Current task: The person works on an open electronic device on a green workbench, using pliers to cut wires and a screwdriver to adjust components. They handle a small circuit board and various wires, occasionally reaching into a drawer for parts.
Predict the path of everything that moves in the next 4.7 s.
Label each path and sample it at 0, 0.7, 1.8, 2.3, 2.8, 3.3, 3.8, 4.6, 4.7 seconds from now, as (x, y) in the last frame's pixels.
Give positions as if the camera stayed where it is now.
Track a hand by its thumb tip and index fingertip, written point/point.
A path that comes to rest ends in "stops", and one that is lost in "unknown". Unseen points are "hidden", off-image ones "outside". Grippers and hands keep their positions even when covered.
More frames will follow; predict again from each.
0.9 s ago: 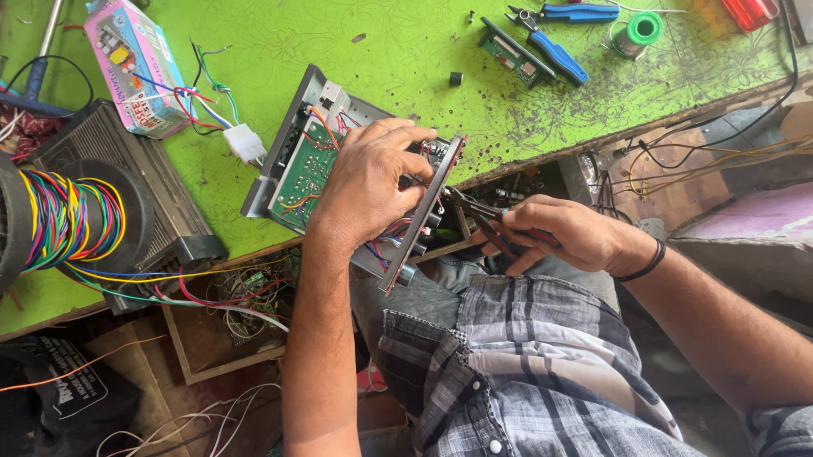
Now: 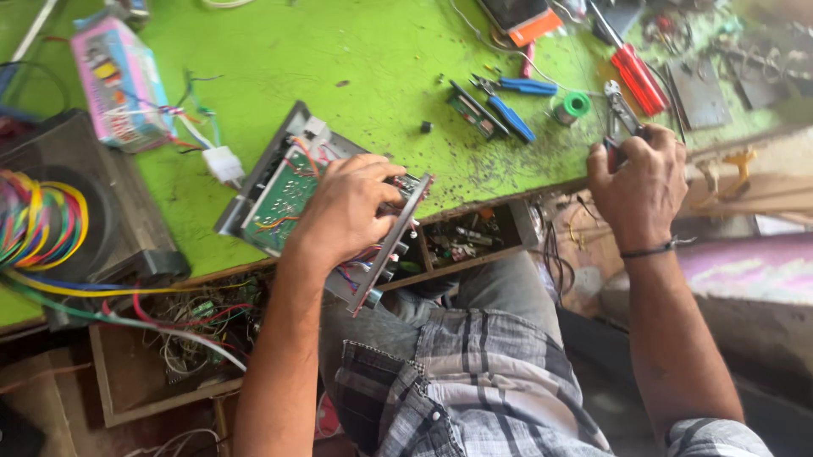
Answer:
red and black handled pliers: (619, 121) (630, 106) stops
open metal electronic device with green circuit board: (325, 206) (349, 199) (352, 195) (352, 195) (354, 193) (352, 194) (349, 178) stops
small silver component with thin wires: hidden hidden hidden hidden hidden hidden hidden (373, 2) outside
left hand: (393, 217)/(400, 205) (406, 207)/(418, 196) (407, 204)/(419, 193) (407, 203)/(420, 192) (406, 204)/(419, 192) (405, 202)/(415, 190) (402, 169)/(405, 164) (349, 42)/(347, 39) outside
right hand: (599, 153)/(614, 168) (430, 217)/(432, 210) (436, 216)/(434, 211) (434, 214)/(435, 211) (432, 213)/(433, 212) (431, 214)/(433, 209) (427, 179)/(435, 173) (443, 147)/(446, 144) (440, 149)/(445, 147)

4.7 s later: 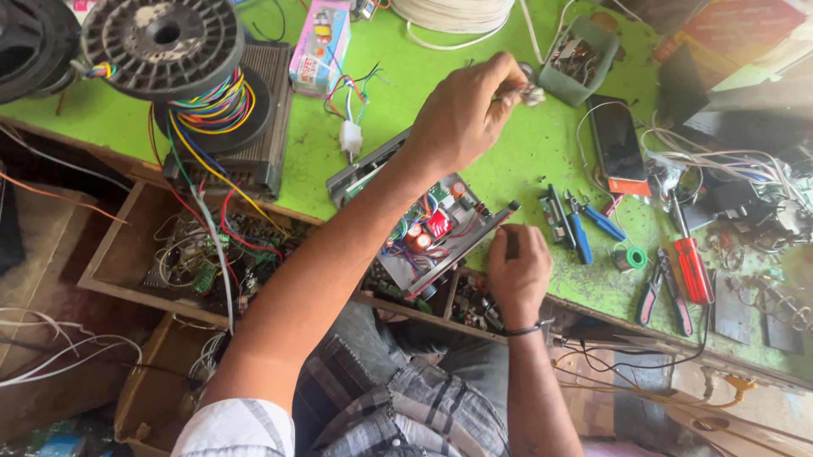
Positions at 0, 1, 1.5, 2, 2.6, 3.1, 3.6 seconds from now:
small silver component with thin wires: (532, 94) (496, 55) (482, 41) (482, 41) hidden hidden hidden
left hand: (522, 91)/(515, 83) (494, 59)/(485, 66) (438, 14)/(428, 29) (386, 415)/(378, 329) (432, 438)/(443, 371) (432, 444)/(444, 373) (428, 407)/(445, 378)
right hand: (502, 230)/(506, 231) (494, 231)/(498, 229) (494, 232)/(498, 230) (396, 403)/(386, 360) (390, 426)/(390, 396) (391, 414)/(392, 393) (384, 425)/(387, 394)

